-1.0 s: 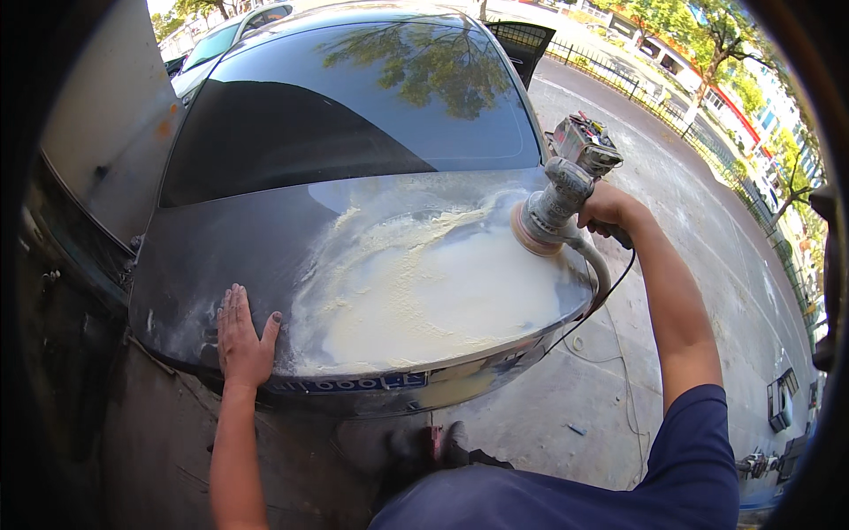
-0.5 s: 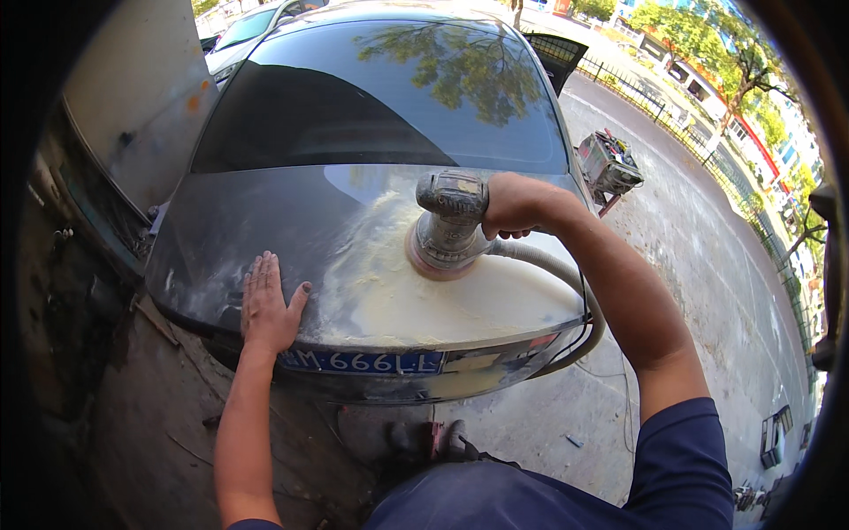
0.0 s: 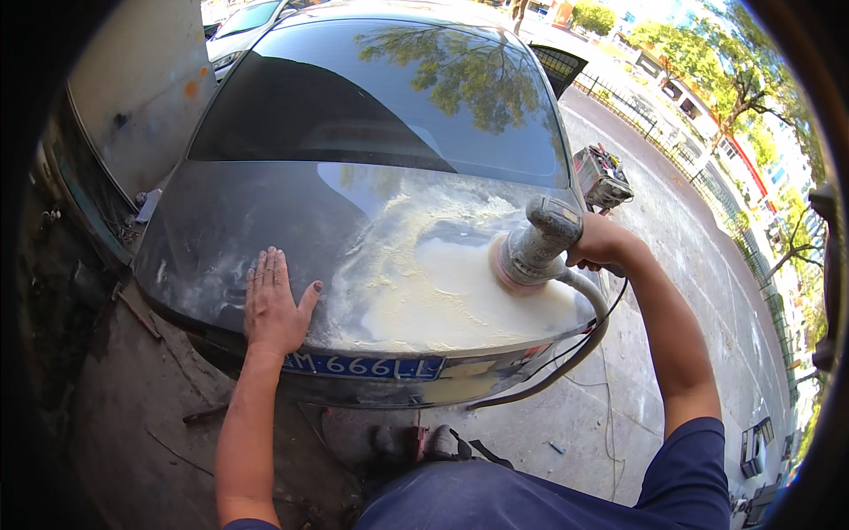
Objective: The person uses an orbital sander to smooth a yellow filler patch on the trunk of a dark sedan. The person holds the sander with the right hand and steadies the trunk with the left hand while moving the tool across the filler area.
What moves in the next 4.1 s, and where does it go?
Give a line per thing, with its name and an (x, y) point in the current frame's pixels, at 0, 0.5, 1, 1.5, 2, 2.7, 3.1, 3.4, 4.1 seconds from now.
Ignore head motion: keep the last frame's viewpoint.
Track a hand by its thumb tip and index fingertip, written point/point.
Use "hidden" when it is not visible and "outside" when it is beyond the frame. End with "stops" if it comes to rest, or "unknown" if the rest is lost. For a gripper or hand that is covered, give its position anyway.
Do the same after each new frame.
gray orbital sander with hose: (536, 244) (493, 241) (497, 246) (535, 249) (534, 254) (516, 253) (531, 257) (540, 258) (543, 252)
right hand: (572, 265)/(575, 258) (535, 258)/(537, 250) (541, 261)/(548, 258) (568, 269)/(573, 265) (577, 273)/(580, 266) (561, 272)/(566, 267) (568, 275)/(570, 268) (576, 275)/(580, 269) (578, 269)/(578, 263)

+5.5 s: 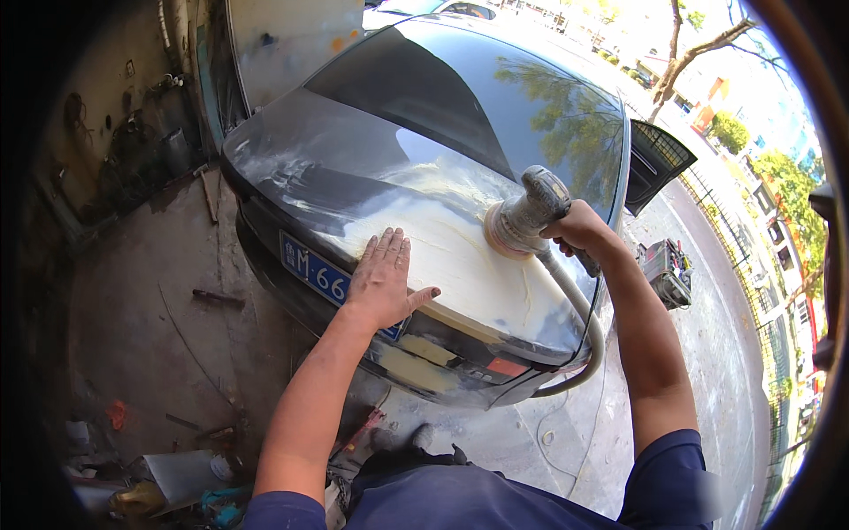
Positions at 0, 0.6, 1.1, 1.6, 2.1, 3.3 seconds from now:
gray orbital sander with hose: (528, 213) (522, 226) (505, 212) (500, 218) (513, 233) (506, 221)
black power cord: (589, 318) (589, 318) (589, 318) (589, 318) (568, 366) (538, 367)
left hand: (434, 290)/(401, 236) (439, 301)/(406, 236) (436, 301)/(405, 235) (436, 298)/(405, 236) (534, 394)/(532, 367) (470, 434)/(462, 437)
right hand: (543, 233)/(552, 234) (543, 243)/(553, 243) (529, 233)/(540, 236) (524, 237)/(534, 238) (532, 253)/(542, 254) (530, 239)/(539, 238)

